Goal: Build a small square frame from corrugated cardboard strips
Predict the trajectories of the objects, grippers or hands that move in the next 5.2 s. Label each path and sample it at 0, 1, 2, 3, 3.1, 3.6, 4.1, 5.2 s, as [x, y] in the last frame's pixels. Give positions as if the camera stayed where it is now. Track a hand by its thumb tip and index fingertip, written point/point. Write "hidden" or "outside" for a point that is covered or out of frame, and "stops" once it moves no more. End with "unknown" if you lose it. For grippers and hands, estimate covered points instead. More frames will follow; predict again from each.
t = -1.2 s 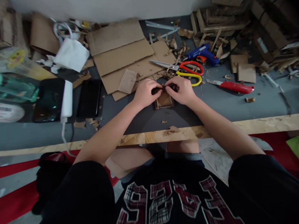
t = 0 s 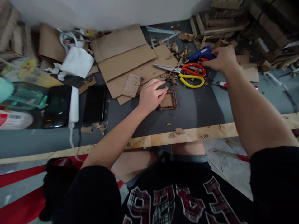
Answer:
blue hot glue gun: [204, 54] [186, 63] [179, 73] [175, 76] [175, 76] [176, 76] [179, 75] [185, 71]
left hand: [167, 90]/[167, 89] [147, 80]/[148, 77] [163, 103]/[154, 99] [164, 103]/[155, 98] [165, 98]/[155, 98] [167, 101]/[154, 99] [166, 100]/[154, 100] [165, 99]/[154, 102]
right hand: [201, 65]/[212, 54] [179, 75]/[185, 64] [177, 80]/[176, 66] [179, 78]/[172, 67] [179, 78]/[172, 67] [180, 77]/[173, 68] [183, 74]/[175, 69] [193, 68]/[181, 66]

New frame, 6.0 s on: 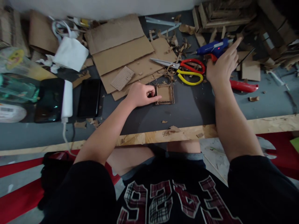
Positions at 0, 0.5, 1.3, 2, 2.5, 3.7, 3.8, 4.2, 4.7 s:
blue hot glue gun: [215, 49] [212, 54] stops
left hand: [159, 96]/[152, 97] [155, 88]/[160, 74] [160, 87]/[162, 79] [156, 84]/[157, 84] [156, 86]/[157, 86] stops
right hand: [208, 64]/[236, 40] [161, 88]/[155, 83] [164, 87]/[161, 86] [170, 87]/[170, 86] [171, 87]/[170, 86] [170, 86]/[168, 85] [170, 86]/[168, 85] [172, 82]/[173, 88] [171, 84]/[171, 89]

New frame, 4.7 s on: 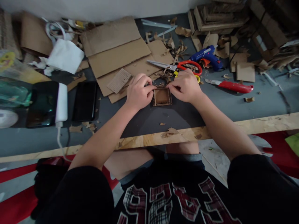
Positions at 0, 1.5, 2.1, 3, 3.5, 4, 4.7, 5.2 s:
left hand: [152, 88]/[155, 89] [162, 93]/[161, 85] [164, 97]/[163, 84] [160, 89]/[160, 82] [160, 89]/[159, 84] [160, 90]/[160, 81] [163, 91]/[161, 85] [164, 95]/[164, 87]
right hand: [169, 86]/[168, 90] [162, 94]/[158, 80] [164, 91]/[160, 87] [166, 88]/[161, 82] [167, 89]/[160, 84] [167, 88]/[161, 80] [167, 89]/[167, 86] [164, 92]/[163, 85]

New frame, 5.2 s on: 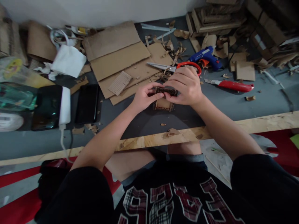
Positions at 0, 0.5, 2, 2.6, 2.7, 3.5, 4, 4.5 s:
small square cardboard frame: [164, 100] [162, 96] [157, 81] [150, 83] [151, 88] [153, 88] [157, 89] [157, 89]
left hand: [165, 95]/[164, 87] [160, 86]/[159, 84] [153, 84]/[150, 76] [145, 76]/[147, 75] [147, 77]/[148, 73] [149, 79]/[147, 72] [155, 81]/[154, 77] [154, 81]/[153, 76]
right hand: [164, 93]/[163, 86] [167, 89]/[167, 80] [164, 89]/[170, 84] [166, 93]/[164, 79] [169, 89]/[164, 77] [166, 87]/[162, 86] [169, 84]/[166, 84] [171, 83]/[167, 83]

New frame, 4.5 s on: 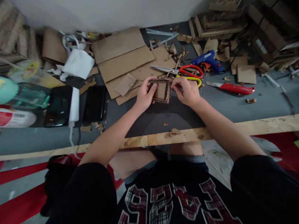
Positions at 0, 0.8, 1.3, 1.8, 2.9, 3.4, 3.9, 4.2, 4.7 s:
left hand: [158, 83]/[157, 79] [156, 82]/[154, 78] [154, 82]/[152, 77] [154, 82]/[152, 76] [156, 90]/[152, 75] [155, 82]/[157, 79] stops

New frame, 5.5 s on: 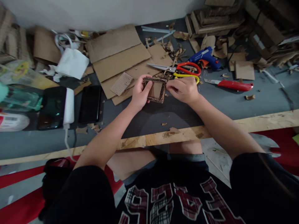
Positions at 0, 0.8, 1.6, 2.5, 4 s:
right hand: [167, 85]/[166, 88] [169, 84]/[165, 83] [167, 82]/[167, 82] [169, 84]/[168, 84] [170, 84]/[167, 82]

